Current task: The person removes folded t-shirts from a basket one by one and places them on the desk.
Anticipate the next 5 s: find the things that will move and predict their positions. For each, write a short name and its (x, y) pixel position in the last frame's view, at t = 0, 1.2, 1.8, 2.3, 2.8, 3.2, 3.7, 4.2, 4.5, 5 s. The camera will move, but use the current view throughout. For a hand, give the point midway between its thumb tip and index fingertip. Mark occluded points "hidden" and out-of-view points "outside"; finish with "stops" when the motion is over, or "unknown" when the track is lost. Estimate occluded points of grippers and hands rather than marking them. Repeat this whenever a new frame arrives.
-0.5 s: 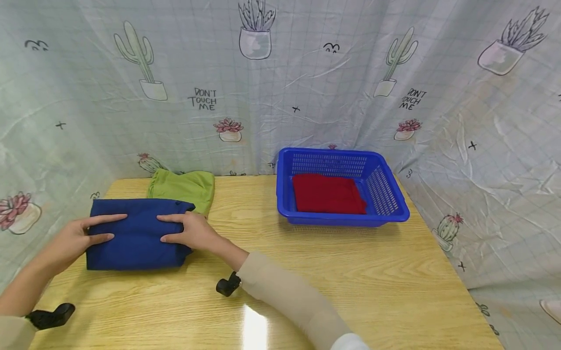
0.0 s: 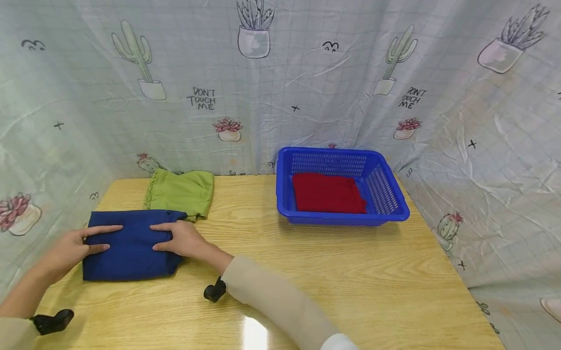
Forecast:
folded navy blue t-shirt: (133, 245) (133, 252) (139, 256) stops
left hand: (114, 236) (116, 244) (136, 214) (166, 196) (202, 187) (230, 180) (262, 170) (287, 155) (305, 143) (315, 153)
right hand: (147, 237) (151, 248) (176, 228) (219, 198) (263, 184) (287, 180) (308, 172) (326, 156) (332, 147) (340, 158)

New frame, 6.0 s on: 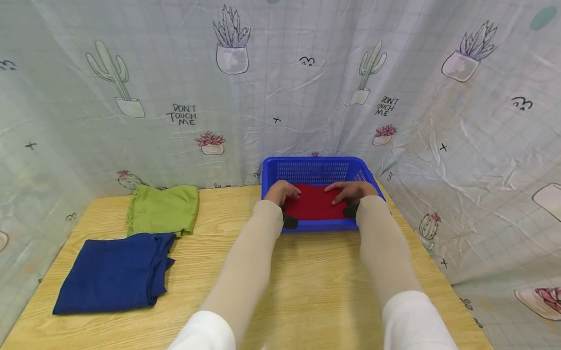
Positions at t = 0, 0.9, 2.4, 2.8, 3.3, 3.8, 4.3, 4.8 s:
folded red t-shirt: (315, 202) (318, 200) (326, 179) (330, 179) (330, 186) (326, 195) (302, 201) (271, 205)
left hand: (298, 196) (296, 190) (296, 170) (295, 167) (291, 169) (283, 174) (265, 181) (241, 188)
right hand: (328, 198) (324, 193) (334, 167) (336, 165) (335, 168) (328, 173) (311, 179) (290, 187)

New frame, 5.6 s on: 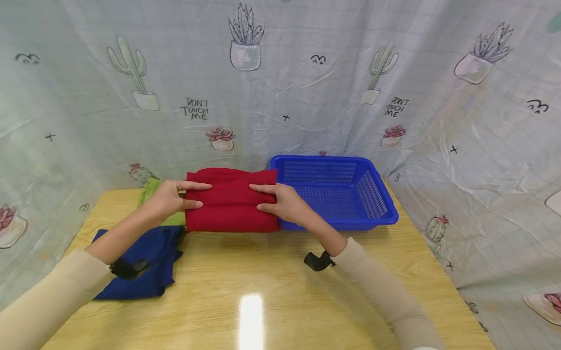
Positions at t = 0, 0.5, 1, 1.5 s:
folded red t-shirt: (231, 200) (216, 225) (233, 245) (237, 246)
left hand: (203, 196) (191, 222) (208, 242) (212, 245)
right hand: (252, 197) (236, 223) (253, 239) (256, 239)

